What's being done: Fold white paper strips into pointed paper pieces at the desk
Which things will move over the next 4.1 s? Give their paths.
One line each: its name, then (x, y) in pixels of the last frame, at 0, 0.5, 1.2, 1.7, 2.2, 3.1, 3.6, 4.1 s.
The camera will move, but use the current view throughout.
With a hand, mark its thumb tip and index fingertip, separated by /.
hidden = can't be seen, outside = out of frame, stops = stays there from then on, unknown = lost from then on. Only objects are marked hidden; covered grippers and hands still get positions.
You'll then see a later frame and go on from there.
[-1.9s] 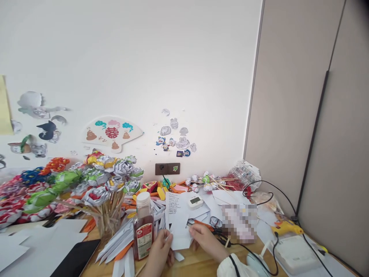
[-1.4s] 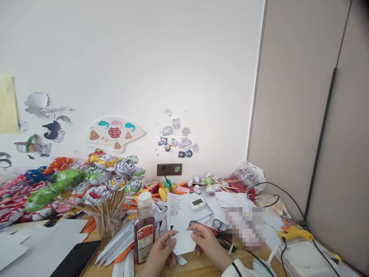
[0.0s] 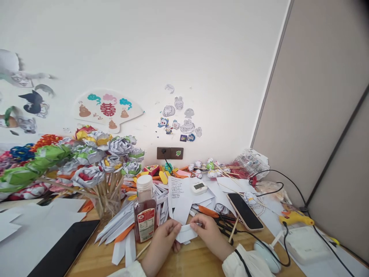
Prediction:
white folded paper piece: (186, 234) (186, 239) (188, 233) (188, 235) (187, 229) (188, 240) (187, 226) (187, 227)
left hand: (185, 224)/(183, 234) (187, 230)/(185, 239) (185, 226)/(183, 237) (184, 226)/(183, 236) (181, 222)/(182, 221) (184, 224)/(181, 229) (184, 225)/(179, 224) (182, 225)/(183, 220)
right hand: (192, 224)/(191, 227) (187, 230)/(187, 235) (195, 221)/(196, 228) (194, 222)/(194, 227) (199, 211)/(195, 211) (190, 227)/(187, 220) (193, 228)/(192, 227) (195, 222)/(191, 219)

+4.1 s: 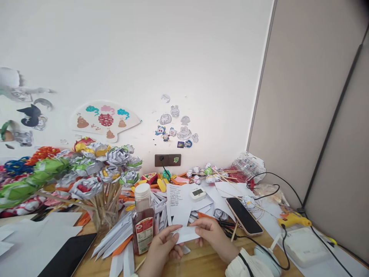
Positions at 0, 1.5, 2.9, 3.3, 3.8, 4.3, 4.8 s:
white folded paper piece: (187, 235) (187, 242) (186, 242) (186, 242) stops
left hand: (182, 233)/(183, 228) (186, 237)/(186, 241) (185, 236)/(184, 248) (187, 239)/(185, 250) (184, 238)/(185, 248) (184, 241)/(184, 240) (187, 242)/(184, 233)
right hand: (195, 229)/(191, 227) (191, 236)/(189, 239) (192, 236)/(190, 241) (190, 237)/(188, 243) (192, 238)/(187, 236) (192, 241)/(188, 239) (191, 241)/(190, 235)

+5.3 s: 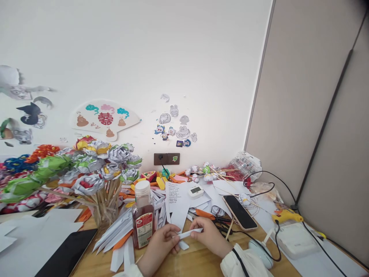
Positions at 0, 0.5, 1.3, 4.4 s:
white folded paper piece: (187, 234) (186, 237) (188, 238) (163, 215)
left hand: (184, 236)/(181, 234) (182, 241)/(182, 240) (182, 243)/(178, 245) (180, 233)/(176, 225)
right hand: (193, 236)/(191, 233) (193, 236)/(192, 234) (197, 223)/(194, 223) unknown

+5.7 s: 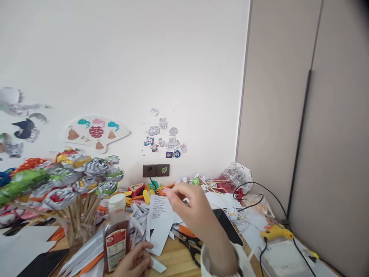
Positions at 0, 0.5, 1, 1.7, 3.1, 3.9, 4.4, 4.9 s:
white paper strip: hidden (158, 239) (156, 241) (142, 259) (149, 259) (146, 269) stops
right hand: (169, 202)/(168, 212) (157, 259)/(162, 228) (153, 264)/(153, 235) (156, 253)/(158, 229) (151, 249)/(152, 259) (152, 248)/(154, 261) stops

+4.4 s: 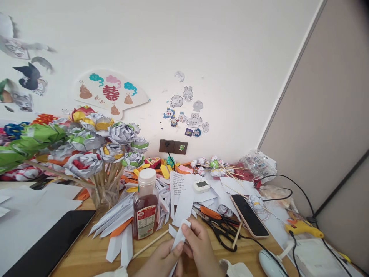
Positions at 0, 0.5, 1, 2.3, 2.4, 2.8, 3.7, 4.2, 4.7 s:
white paper strip: (179, 242) (179, 243) (179, 243) (184, 241) (185, 238) (186, 220) (184, 222) (181, 220) (181, 223)
left hand: (186, 240)/(190, 261) (183, 238)/(186, 263) (184, 239)/(182, 262) (190, 271)/(197, 251) (189, 260)/(193, 246) (180, 229)/(180, 238) (184, 235)/(183, 243) (181, 230)/(180, 237) (181, 230)/(181, 237)
right hand: (183, 224)/(184, 236) (183, 225)/(183, 238) (182, 228)/(183, 246) (195, 216)/(196, 231) (197, 214)/(198, 229) (203, 208)/(204, 224) (178, 248)/(182, 247) (181, 246)/(177, 237) (182, 241)/(179, 240)

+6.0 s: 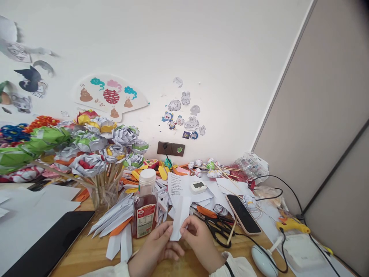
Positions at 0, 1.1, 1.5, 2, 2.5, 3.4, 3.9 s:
white paper strip: (180, 219) (180, 219) (179, 218) (187, 227) (183, 246) (182, 261) (185, 263)
left hand: (177, 226)/(179, 229) (183, 239)/(181, 229) (183, 239)/(179, 230) (183, 239)/(175, 241) (177, 228)/(173, 236) (181, 238)/(176, 252) (180, 236)/(174, 249)
right hand: (183, 230)/(183, 232) (182, 234)/(182, 228) (183, 232)/(180, 223) (202, 209)/(201, 199) (186, 225)/(185, 238) (182, 228)/(180, 248) (179, 236)/(180, 245)

